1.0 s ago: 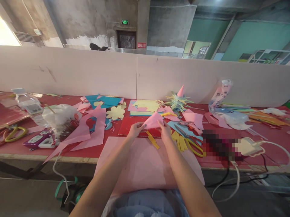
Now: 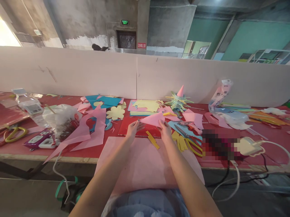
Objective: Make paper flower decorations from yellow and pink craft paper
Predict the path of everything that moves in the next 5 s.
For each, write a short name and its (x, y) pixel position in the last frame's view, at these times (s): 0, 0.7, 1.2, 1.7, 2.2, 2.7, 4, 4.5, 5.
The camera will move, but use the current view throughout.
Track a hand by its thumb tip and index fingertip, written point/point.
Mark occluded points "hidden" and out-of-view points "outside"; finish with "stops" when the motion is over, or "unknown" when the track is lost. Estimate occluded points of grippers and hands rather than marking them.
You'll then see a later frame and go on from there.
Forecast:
pink paper cone: (154, 120) (152, 120) (152, 120) (151, 120) (148, 122) stops
left hand: (140, 119)/(142, 121) (136, 118)/(140, 120) (138, 119)/(140, 117) (135, 118)/(139, 118) (141, 120)/(141, 120) (144, 122)/(143, 121) (152, 121)/(150, 121) (154, 123)/(152, 121) (155, 123)/(153, 122)
right hand: (160, 121)/(161, 121) (157, 122)/(157, 121) (157, 121)/(157, 120) (157, 122)/(156, 121) (153, 123)/(153, 124) (154, 123)/(156, 127) (159, 120)/(158, 121) (158, 121)/(157, 122) (194, 139)/(194, 136)

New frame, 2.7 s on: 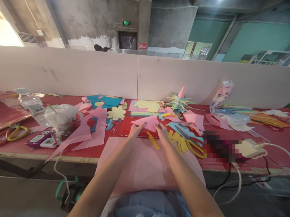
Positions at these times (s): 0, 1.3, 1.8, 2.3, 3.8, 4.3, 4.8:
pink paper cone: (148, 122) (149, 121) (148, 122) (150, 122) (137, 109) (141, 108) (142, 111)
yellow-handled scissors: (190, 142) (190, 142) (190, 142) (193, 145) (160, 134) (159, 138) (156, 141)
left hand: (145, 122)/(144, 121) (153, 122)/(151, 121) (155, 123)/(153, 122) (156, 123)/(154, 122) (145, 108)/(139, 105) (149, 109)/(145, 106) (151, 112)/(146, 111)
right hand: (155, 123)/(157, 128) (160, 121)/(159, 122) (159, 121)/(158, 122) (195, 140)/(195, 138) (158, 130)/(157, 127) (153, 133)/(151, 133) (151, 136)/(149, 139)

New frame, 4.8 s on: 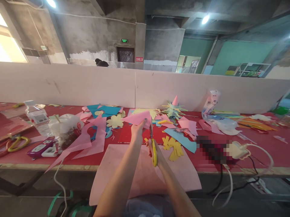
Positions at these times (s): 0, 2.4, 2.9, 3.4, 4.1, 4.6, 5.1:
pink paper cone: (140, 119) (142, 123) (142, 123) (137, 123) (134, 129) stops
yellow-handled scissors: (153, 145) (156, 144) (156, 143) (169, 143) (181, 148) stops
left hand: (147, 119)/(143, 118) (149, 124)/(147, 123) (150, 125)/(147, 125) (144, 125)/(141, 122) (142, 129)/(140, 127) stops
right hand: (148, 141)/(147, 144) (150, 141)/(148, 140) (151, 139)/(148, 141) (169, 141)/(170, 145) (154, 139)/(156, 136) (157, 136)/(153, 135) (156, 131)/(155, 132)

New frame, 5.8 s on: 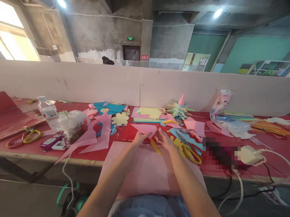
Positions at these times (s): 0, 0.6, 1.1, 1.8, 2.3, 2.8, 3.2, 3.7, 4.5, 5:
pink paper cone: (146, 129) (153, 127) (151, 125) (155, 127) (153, 130) (151, 126) stops
left hand: (152, 133)/(150, 129) (144, 127)/(146, 125) (145, 130)/(146, 125) (150, 132)/(148, 125) (142, 128)/(142, 126) (143, 129)/(145, 128) (143, 128)/(142, 125) (138, 127)/(137, 122) (132, 123)/(129, 121) (133, 124)/(129, 122)
right hand: (159, 129)/(155, 132) (159, 131)/(159, 131) (159, 130)/(157, 129) (157, 129)/(156, 127) (155, 131)/(157, 126) (165, 127)/(161, 136) (164, 127)/(159, 134) (162, 128)/(158, 133) stops

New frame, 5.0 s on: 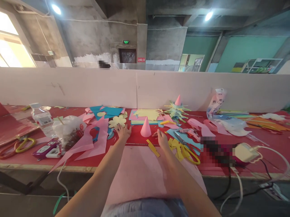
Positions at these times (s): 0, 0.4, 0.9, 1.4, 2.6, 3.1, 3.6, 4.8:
pink paper cone: (146, 128) (146, 128) (146, 128) (146, 128) (148, 128) (165, 124) hidden (161, 125)
pale yellow paper flower cutout: (117, 122) (116, 123) (116, 123) (120, 118) (146, 120) (146, 130) (148, 135) (148, 135)
left hand: (131, 127)/(126, 125) (130, 126)/(123, 125) (129, 127)/(125, 123) (129, 126)/(123, 121) (145, 137)/(148, 129) (145, 138)/(148, 135) (142, 135)/(144, 133) (141, 138)/(143, 131)
right hand: (158, 130)/(155, 135) (158, 130)/(155, 135) (158, 130)/(154, 135) (158, 130)/(154, 135) (147, 129)/(150, 125) (162, 124)/(164, 122) unknown

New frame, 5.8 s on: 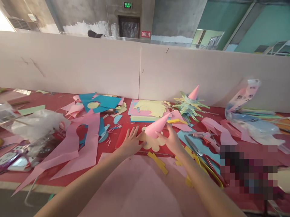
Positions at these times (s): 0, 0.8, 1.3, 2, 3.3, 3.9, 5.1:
pink paper cone: (156, 127) (152, 133) (151, 133) (151, 132) stops
left hand: (146, 142)/(144, 130) (143, 138)/(144, 127) (144, 138)/(144, 128) (142, 135)/(144, 128) (136, 127)/(140, 124) (142, 132)/(146, 129) (138, 128)/(142, 127)
right hand: (158, 132)/(160, 121) (160, 139)/(160, 127) (160, 137)/(158, 130) (159, 136)/(158, 129) (167, 128)/(165, 128) (162, 132)/(161, 134) (162, 132)/(160, 130)

